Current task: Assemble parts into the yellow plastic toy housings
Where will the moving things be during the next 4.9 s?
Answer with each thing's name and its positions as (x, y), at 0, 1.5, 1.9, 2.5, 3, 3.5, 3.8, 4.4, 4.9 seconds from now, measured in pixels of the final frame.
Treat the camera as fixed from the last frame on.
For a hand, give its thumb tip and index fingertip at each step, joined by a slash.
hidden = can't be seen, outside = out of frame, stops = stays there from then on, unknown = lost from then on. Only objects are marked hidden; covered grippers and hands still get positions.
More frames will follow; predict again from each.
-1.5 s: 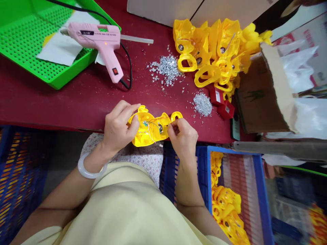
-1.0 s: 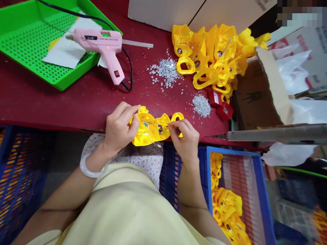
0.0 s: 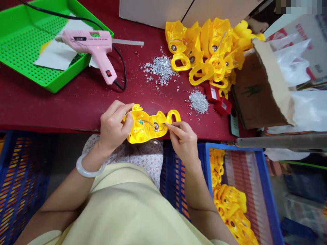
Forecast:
yellow toy housing with loop handle: (152, 126) (153, 127) (153, 128) (153, 128) (158, 127) (176, 114) (137, 121) (119, 122) (119, 120)
left hand: (129, 113)/(136, 106) (129, 114)/(137, 108) (130, 115)/(137, 108) (129, 115)/(136, 108) (127, 119)/(141, 106) (138, 141)/(141, 129) (142, 149)/(146, 142) (142, 126)/(141, 126) (147, 124)/(145, 126)
right hand: (171, 130)/(164, 125) (165, 132)/(157, 132) (163, 131)/(154, 133) (165, 130)/(157, 130) (172, 143)/(169, 139) (164, 142)/(162, 129) (159, 131)/(149, 125) (146, 116)/(144, 116) (160, 123)/(155, 123)

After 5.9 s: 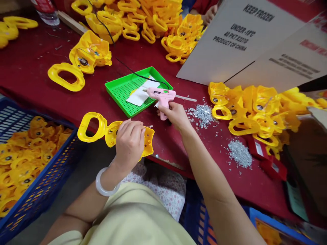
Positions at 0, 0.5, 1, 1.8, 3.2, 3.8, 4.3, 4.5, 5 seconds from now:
yellow toy housing with loop handle: (115, 134) (103, 131) (102, 132) (103, 132) (108, 132) (108, 131) stops
pink hot glue gun: (163, 97) (171, 122) (166, 137) (168, 142) (159, 100) stops
left hand: (145, 129)/(147, 130) (132, 121)/(133, 122) (131, 119)/(133, 121) (131, 119)/(133, 121) (140, 129)/(142, 132) (141, 133)/(141, 138) stops
right hand: (158, 105)/(159, 108) (167, 135)/(168, 143) (163, 149)/(164, 159) (161, 152)/(163, 162) (169, 114)/(170, 111) (150, 136)/(150, 138) (149, 136)/(150, 139) stops

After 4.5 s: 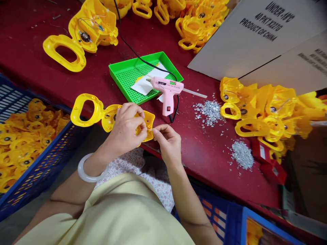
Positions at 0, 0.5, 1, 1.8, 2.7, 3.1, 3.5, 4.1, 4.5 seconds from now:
yellow toy housing with loop handle: (111, 118) (111, 118) (113, 117) (114, 117) (119, 120) (118, 122) (81, 80) outside (73, 8)
left hand: (144, 125)/(142, 131) (144, 124)/(143, 130) (143, 130)/(148, 130) (144, 133)/(150, 130) (134, 142)/(136, 116) (110, 126)/(111, 101) (88, 100)/(74, 74) (90, 38)/(55, 7) (66, 54)/(54, 48)
right hand: (152, 129)/(154, 133) (151, 128)/(154, 132) (151, 128)/(151, 121) (151, 128)/(149, 121) (149, 125)/(148, 121) (158, 130)/(156, 124) (172, 141)/(169, 136) (170, 143)/(166, 138) (169, 143)/(165, 139)

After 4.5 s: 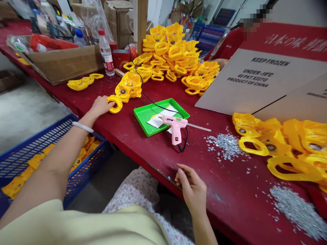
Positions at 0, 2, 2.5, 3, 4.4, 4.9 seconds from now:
yellow toy housing with loop handle: (124, 90) (175, 84) stops
yellow toy housing with loop handle: (126, 95) (176, 88) stops
yellow toy housing with loop handle: hidden hidden hidden hidden (209, 194) (227, 201)
left hand: (113, 103)/(108, 101) (172, 81)/(162, 79) (180, 161)/(184, 159) (182, 159)/(185, 158) (205, 198)/(205, 199) (217, 189)/(216, 189)
right hand: (180, 170)/(177, 166) (185, 165)/(178, 161) outside outside (244, 228)/(238, 238) (261, 230)/(254, 221)

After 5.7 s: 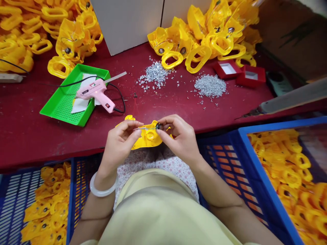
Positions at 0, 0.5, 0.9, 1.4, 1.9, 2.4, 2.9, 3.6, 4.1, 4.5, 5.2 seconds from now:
yellow toy housing with loop handle: (148, 135) (148, 135) (148, 135) (149, 134) (150, 134) (149, 134) (150, 134) (155, 118) stops
small battery module with wires: (159, 127) (157, 131) (151, 136) (152, 137) (151, 136) (150, 137) (150, 138) (155, 120) stops
gray electric screwdriver: (295, 98) (295, 98) (295, 98) (295, 98) (295, 98) (295, 98) (295, 98) (295, 98) (299, 107) (303, 114) (258, 149)
left hand: (142, 131)/(142, 126) (135, 129)/(132, 125) (149, 141)/(148, 143) (147, 143)/(149, 143) (148, 144)/(149, 142) (148, 144)/(148, 141) (150, 147)/(148, 141) (148, 133)/(150, 129) (152, 93)/(155, 90) (152, 90)/(154, 91) (171, 149)/(169, 148)
right hand: (160, 130)/(158, 125) (158, 134)/(155, 131) (152, 139)/(153, 135) (153, 136)/(152, 137) (152, 135)/(153, 138) (151, 138)/(152, 138) (154, 143)/(154, 142) unknown

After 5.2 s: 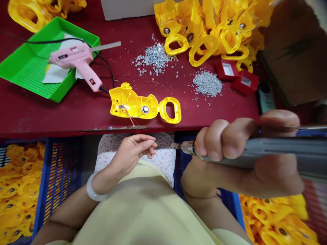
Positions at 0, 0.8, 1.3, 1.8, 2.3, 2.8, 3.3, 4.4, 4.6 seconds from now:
gray electric screwdriver: (263, 153) (240, 157) (241, 143) (212, 63) (196, 61) (202, 50) (297, 104) (250, 146) (238, 147)
small silver screw: (156, 146) (156, 145) (149, 134) (139, 103) (136, 100) hidden hidden hidden hidden
left hand: (157, 142)/(155, 140) (157, 144)/(155, 143) (150, 140)/(151, 134) (148, 121)/(150, 118) (147, 121)/(151, 117) (148, 117)/(152, 114) (142, 84)/(142, 83) (152, 136)/(150, 138) (151, 137)/(149, 139)
right hand: (262, 152)/(266, 123) (227, 159)/(236, 127) (229, 133)/(247, 117) (176, 62)/(186, 58) (168, 55)/(174, 61) (156, 63)/(164, 59) (253, 111)/(248, 86) (244, 148)/(249, 121) (224, 149)/(229, 124)

